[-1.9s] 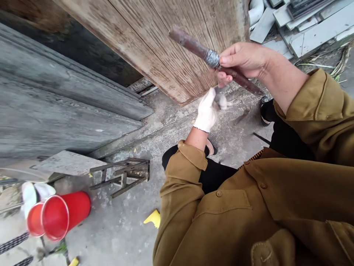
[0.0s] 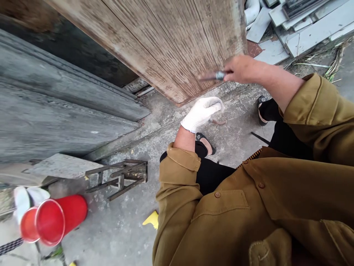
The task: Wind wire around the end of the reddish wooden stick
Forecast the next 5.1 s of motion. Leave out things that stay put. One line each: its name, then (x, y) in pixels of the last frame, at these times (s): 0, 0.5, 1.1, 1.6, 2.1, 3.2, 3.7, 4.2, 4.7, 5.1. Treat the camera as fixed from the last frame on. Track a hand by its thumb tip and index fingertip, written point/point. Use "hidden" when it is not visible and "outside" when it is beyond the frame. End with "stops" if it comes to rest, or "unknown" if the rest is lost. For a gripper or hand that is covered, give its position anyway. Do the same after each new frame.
straight reddish wooden stick with wire coil: (228, 75) (225, 69) (231, 75) (238, 108) (235, 97) (221, 78) (216, 78) (221, 58) (235, 70) (227, 51)
hooked brown stick with wire wrapping: (211, 115) (207, 105) (206, 106) (214, 106) (219, 106) (219, 103) (217, 104) (223, 110) (214, 110) (220, 111)
left hand: (223, 106)/(221, 111) (213, 93)/(214, 99) (216, 96)/(216, 101) (219, 102)/(219, 105) (221, 104)/(221, 109) (218, 96)/(221, 100) (210, 103)/(213, 95) (219, 109)/(223, 107) (207, 111)/(212, 108) (208, 112)/(214, 108)
right hand: (225, 82)/(229, 81) (221, 77)/(227, 81) (226, 87)/(231, 90) (240, 111)/(243, 109) (237, 100)/(241, 98) (220, 84)/(219, 87) (211, 84)/(216, 87) (212, 55)/(219, 63) (222, 62)/(232, 73) (221, 47)/(223, 57)

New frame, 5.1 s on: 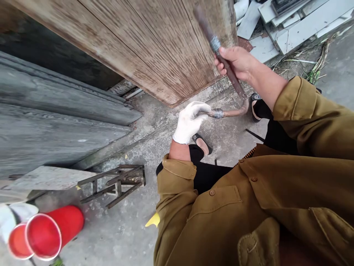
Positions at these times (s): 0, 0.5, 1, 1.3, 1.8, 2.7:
straight reddish wooden stick with wire coil: (221, 55) (206, 48) (209, 104) (211, 67) (224, 92) (219, 80)
hooked brown stick with wire wrapping: (216, 114) (230, 123) (218, 117) (210, 113) (210, 108) (208, 118)
left hand: (205, 116)/(210, 111) (221, 123)/(224, 118) (209, 102)/(207, 103) (213, 95)/(216, 99) (202, 101)/(203, 105) (210, 108)/(211, 110)
right hand: (215, 51)/(217, 60) (204, 46)/(202, 53) (208, 108)/(211, 109) (202, 65)/(210, 73) (225, 97)/(230, 99) (218, 87)/(222, 86)

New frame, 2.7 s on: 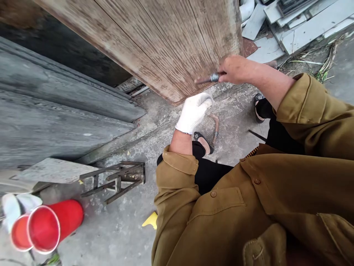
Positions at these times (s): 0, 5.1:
straight reddish wooden stick with wire coil: (221, 75) (229, 117)
hooked brown stick with wire wrapping: (210, 114) (216, 131)
left hand: (211, 103)/(213, 105) (210, 133)/(213, 134)
right hand: (220, 83)/(224, 82) (220, 119)/(229, 123)

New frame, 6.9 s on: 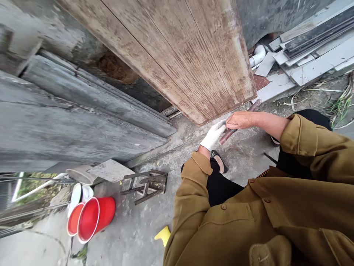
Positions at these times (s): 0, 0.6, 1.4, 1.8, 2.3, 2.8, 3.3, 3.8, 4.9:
straight reddish wooden stick with wire coil: (240, 122) (237, 115) (235, 127) (232, 127) (234, 125) (234, 124) (240, 122) (242, 119) (244, 113)
left hand: (228, 127)/(229, 124) (225, 117)/(224, 118) (223, 117)/(222, 118) (221, 118)/(220, 117) (223, 118)/(223, 118) (223, 123)/(224, 121) (222, 125)/(226, 127) (229, 129)/(231, 130) (224, 128)/(225, 131)
right hand: (227, 127)/(234, 130) (230, 111)/(237, 118) (226, 125)/(228, 129) (222, 122)/(224, 126) (224, 122)/(230, 126) (227, 120)/(230, 126) (230, 124)/(235, 127) (230, 124)/(238, 126) (232, 124)/(231, 123)

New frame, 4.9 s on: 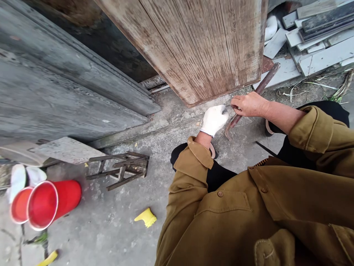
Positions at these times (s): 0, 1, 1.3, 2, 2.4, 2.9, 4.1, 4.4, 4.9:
straight reddish wooden stick with wire coil: (253, 98) (249, 104) (246, 110) (248, 106) (254, 96) (251, 112) (252, 98) (247, 114) (251, 100)
left hand: (226, 113)/(226, 116) (226, 110)/(227, 111) (230, 111)/(231, 112) (230, 105)/(229, 109) (225, 111)/(228, 109) (231, 118)/(235, 117) (224, 114)/(226, 114) (227, 115)/(229, 114) (229, 110)/(228, 113)
right hand: (236, 109)/(234, 107) (232, 105)/(231, 110) (234, 106)/(235, 112) (233, 106)/(232, 106) (233, 108)/(232, 107) (237, 115)/(239, 114) (233, 112)/(233, 112) (232, 115)/(235, 115) (231, 107)/(230, 107)

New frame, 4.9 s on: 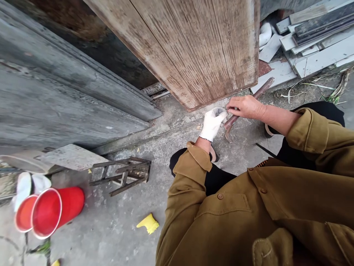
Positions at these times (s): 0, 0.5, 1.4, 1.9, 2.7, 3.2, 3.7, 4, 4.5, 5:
straight reddish wooden stick with wire coil: (248, 103) (247, 111) (251, 99) (250, 100) (248, 101) (241, 119) (248, 113) (243, 120) (246, 116) (245, 121)
left hand: (227, 113)/(226, 116) (226, 117)/(227, 116) (227, 116)/(224, 119) (225, 117)/(226, 116) (229, 121)/(227, 123) (226, 118)/(226, 119) (228, 120)/(227, 121) (228, 121)/(228, 118) stops
right hand: (229, 110)/(228, 110) (231, 114)/(233, 115) (229, 113)/(229, 110) unknown

